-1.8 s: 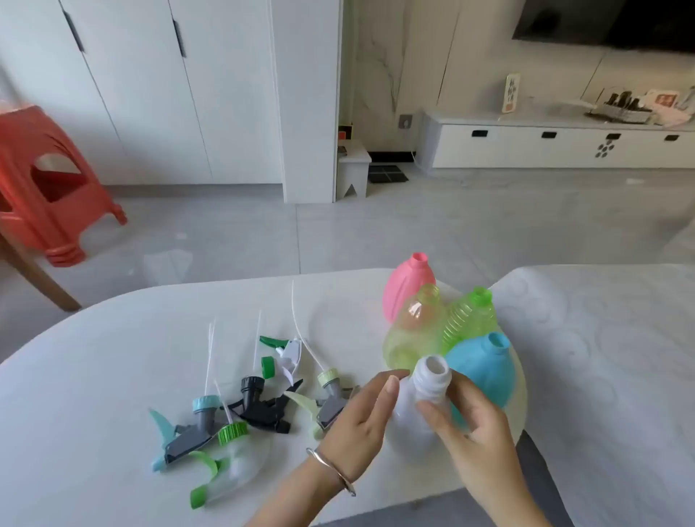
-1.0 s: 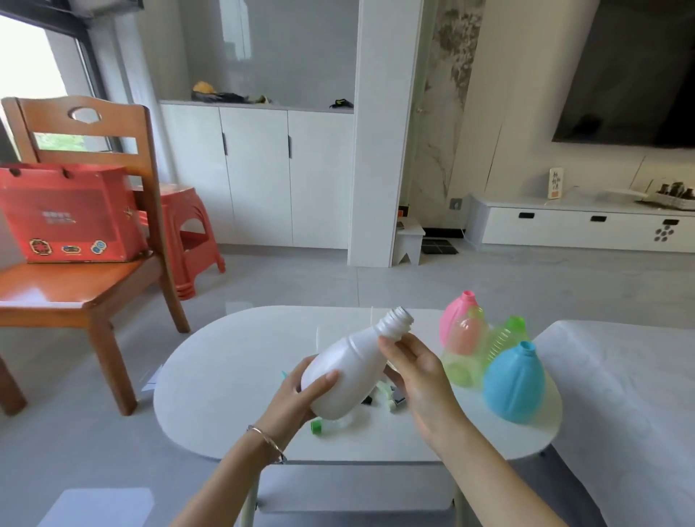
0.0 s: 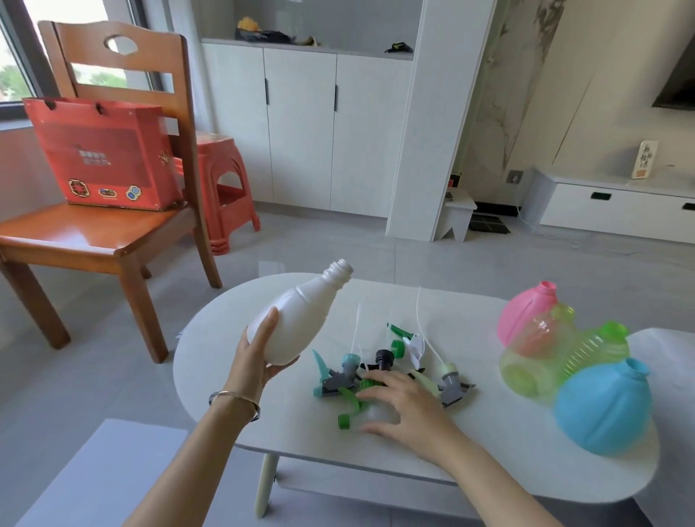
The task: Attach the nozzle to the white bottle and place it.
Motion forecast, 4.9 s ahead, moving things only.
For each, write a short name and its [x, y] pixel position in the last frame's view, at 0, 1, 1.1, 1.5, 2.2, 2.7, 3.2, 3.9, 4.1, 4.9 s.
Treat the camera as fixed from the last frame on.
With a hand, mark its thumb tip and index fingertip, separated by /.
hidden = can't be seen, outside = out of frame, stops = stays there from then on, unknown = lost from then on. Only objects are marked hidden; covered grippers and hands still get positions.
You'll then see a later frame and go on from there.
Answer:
white plastic bottle: [295, 318] [300, 327] [300, 327] [326, 350] [354, 354] [366, 355] [369, 352] [376, 359] [375, 353] [259, 275]
clear spray nozzle with green collar: [369, 412] [506, 330] [500, 331] [474, 343] [463, 343] [471, 340] [476, 340] [479, 318] [478, 309] [316, 207]
left hand: [275, 313]/[275, 309] [283, 322]/[279, 317] [288, 320]/[279, 319] [306, 341]/[302, 331] [339, 352]/[323, 306] [334, 340]/[344, 323] [343, 348]/[351, 335] [356, 355]/[366, 352] [360, 359]/[359, 336] [253, 282]/[248, 267]
right hand: [355, 424]/[351, 390] [490, 319]/[477, 306] [485, 321]/[471, 311] [448, 353]/[440, 340] [434, 359]/[428, 346] [448, 351]/[438, 341] [451, 350]/[444, 345] [455, 323]/[437, 320] [454, 313]/[438, 316] [260, 263]/[277, 244]

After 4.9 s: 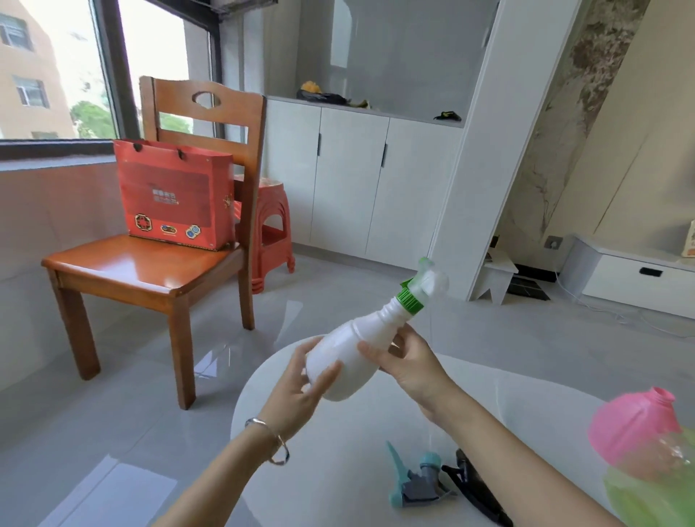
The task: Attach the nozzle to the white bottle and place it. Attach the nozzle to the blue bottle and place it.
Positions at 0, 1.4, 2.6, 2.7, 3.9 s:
white plastic bottle: [350, 353] [297, 339] stops
clear spray nozzle with green collar: [422, 287] [307, 275] stops
left hand: [342, 360]/[331, 339] [293, 360]/[283, 324] [572, 504]/[527, 437] [587, 517]/[541, 450] outside/[613, 484]
right hand: [358, 343]/[367, 318] [291, 328]/[299, 309] [677, 480]/outside outside [675, 518]/[665, 476]

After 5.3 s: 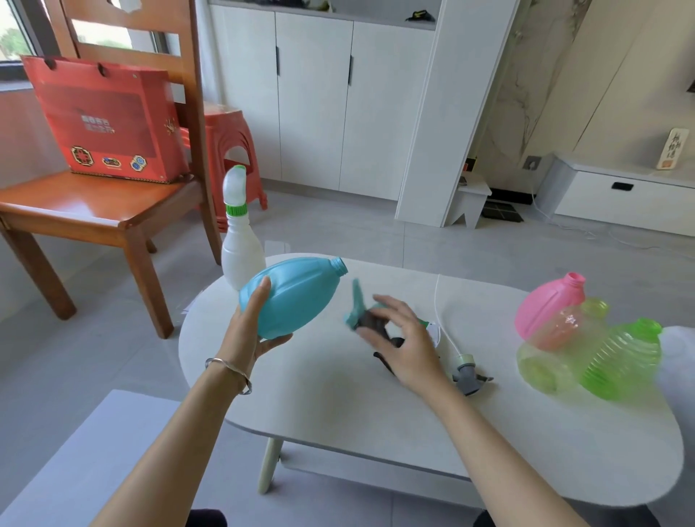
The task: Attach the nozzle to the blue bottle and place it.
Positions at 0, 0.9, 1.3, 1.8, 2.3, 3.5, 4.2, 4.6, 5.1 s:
blue plastic bottle: [291, 294] [340, 328] [362, 336] [380, 335] [392, 330] [369, 309] [321, 273] [293, 258] [286, 262]
grey and blue spray nozzle: [369, 318] [450, 311] [441, 315] [459, 305] [465, 301] [453, 271] [378, 210] [319, 196] [297, 207]
left hand: [271, 277]/[275, 279] [317, 306]/[319, 304] [338, 306]/[339, 313] [337, 303]/[356, 314] [362, 328]/[349, 296] [338, 298]/[344, 286] [281, 266]/[311, 275] [245, 264]/[211, 242] [257, 265]/[238, 240]
right hand: [358, 330]/[360, 317] [447, 306]/[427, 311] [409, 339]/[417, 322] [431, 318]/[430, 311] [443, 308]/[437, 306] [426, 290]/[414, 282] [307, 279]/[328, 242] [283, 262]/[306, 236] [271, 270]/[295, 239]

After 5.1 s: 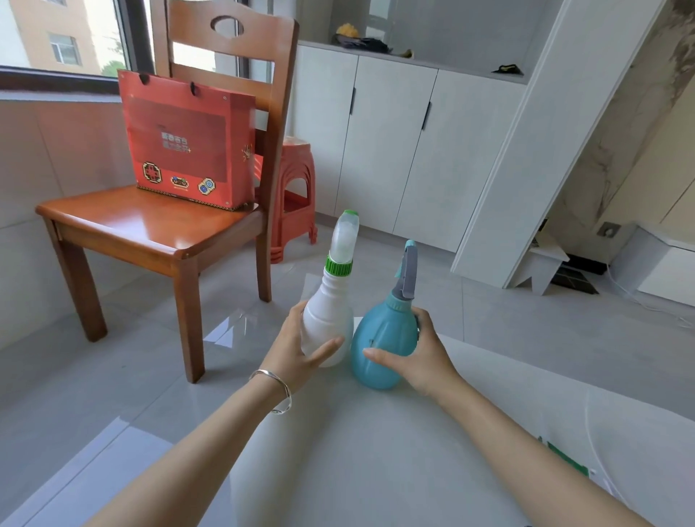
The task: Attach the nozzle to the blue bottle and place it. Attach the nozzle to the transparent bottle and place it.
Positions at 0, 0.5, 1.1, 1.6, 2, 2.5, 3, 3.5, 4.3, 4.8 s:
transparent yellowish bottle: outside outside outside outside outside outside [641, 493] [565, 471] [515, 437] [501, 431]
left hand: [341, 338]/[318, 299] [343, 341]/[318, 297] [391, 398]/[338, 342] outside/[579, 431] outside/[651, 478] outside outside/[626, 475] outside/[539, 449] [553, 483]/[463, 427] [521, 463]/[460, 426]
right hand: [364, 352]/[396, 310] [361, 352]/[397, 309] [533, 424]/[545, 345] outside outside outside outside outside outside outside

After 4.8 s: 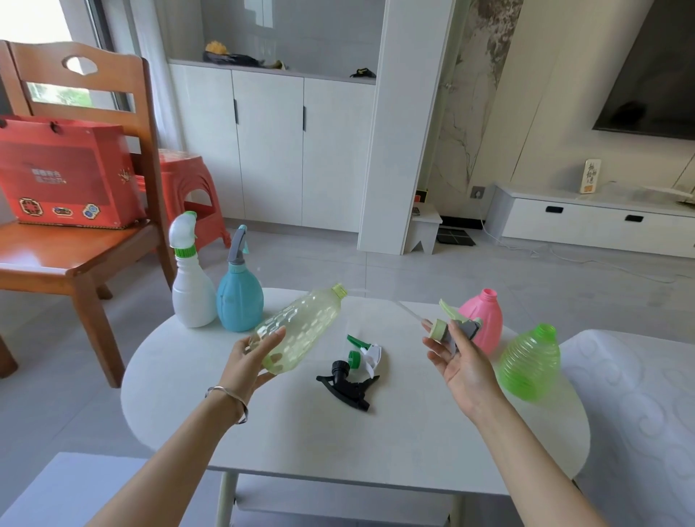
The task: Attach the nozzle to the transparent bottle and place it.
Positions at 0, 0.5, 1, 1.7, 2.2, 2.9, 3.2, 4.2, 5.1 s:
transparent yellowish bottle: [298, 328] [336, 354] [342, 354] [345, 361] [342, 366] [340, 358] [328, 343] [180, 330] [165, 323]
grey and pale green spray nozzle: [456, 330] [426, 333] [431, 337] [433, 343] [428, 347] [411, 312] [404, 296] [183, 254] [162, 256]
left hand: [282, 333]/[271, 331] [316, 340]/[313, 337] [319, 333]/[322, 334] [326, 345]/[327, 335] [314, 344]/[310, 324] [311, 336]/[323, 368] [303, 333]/[311, 334] [186, 347]/[168, 321] [171, 340]/[144, 317]
right hand: [448, 321]/[435, 317] [394, 351]/[396, 342] [402, 350]/[395, 349] [406, 350]/[402, 358] [398, 351]/[397, 363] [390, 323]/[381, 319] [383, 309]/[375, 309] [166, 308]/[183, 287] [149, 306]/[174, 279]

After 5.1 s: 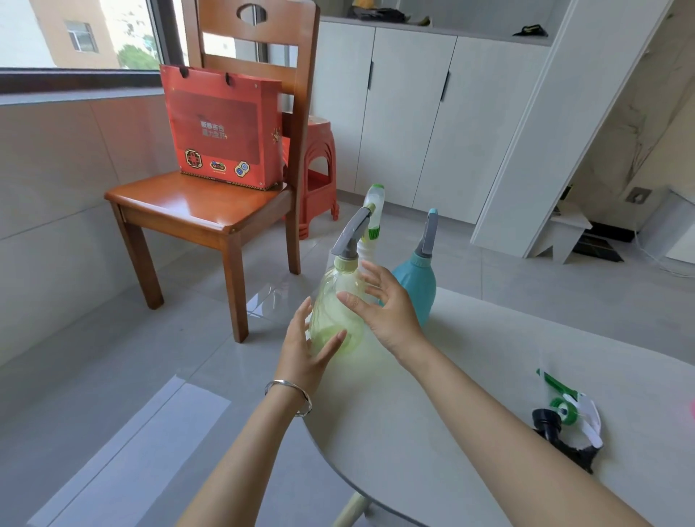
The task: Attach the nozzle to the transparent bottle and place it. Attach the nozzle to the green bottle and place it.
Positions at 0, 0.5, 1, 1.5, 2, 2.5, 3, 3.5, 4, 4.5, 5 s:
green ribbed bottle: outside outside outside outside outside [679, 440] [483, 363] [469, 365] stops
white spray nozzle with dark green trigger: [576, 409] [576, 409] [576, 409] [576, 409] [576, 409] [576, 409] [576, 409] [578, 412] [565, 405] [563, 409] [664, 379]
left hand: [345, 333]/[313, 298] [387, 361]/[329, 338] [605, 434]/[538, 361] outside/[659, 423] outside/[659, 431] outside [534, 427]/[488, 351] [519, 429]/[469, 350] [526, 430]/[471, 347] stops
right hand: [337, 293]/[357, 263] [474, 317]/[487, 285] outside outside outside outside [604, 479]/[600, 428] [564, 419]/[559, 393] [550, 398]/[572, 416] [552, 411]/[582, 426] [633, 380]/[654, 376]

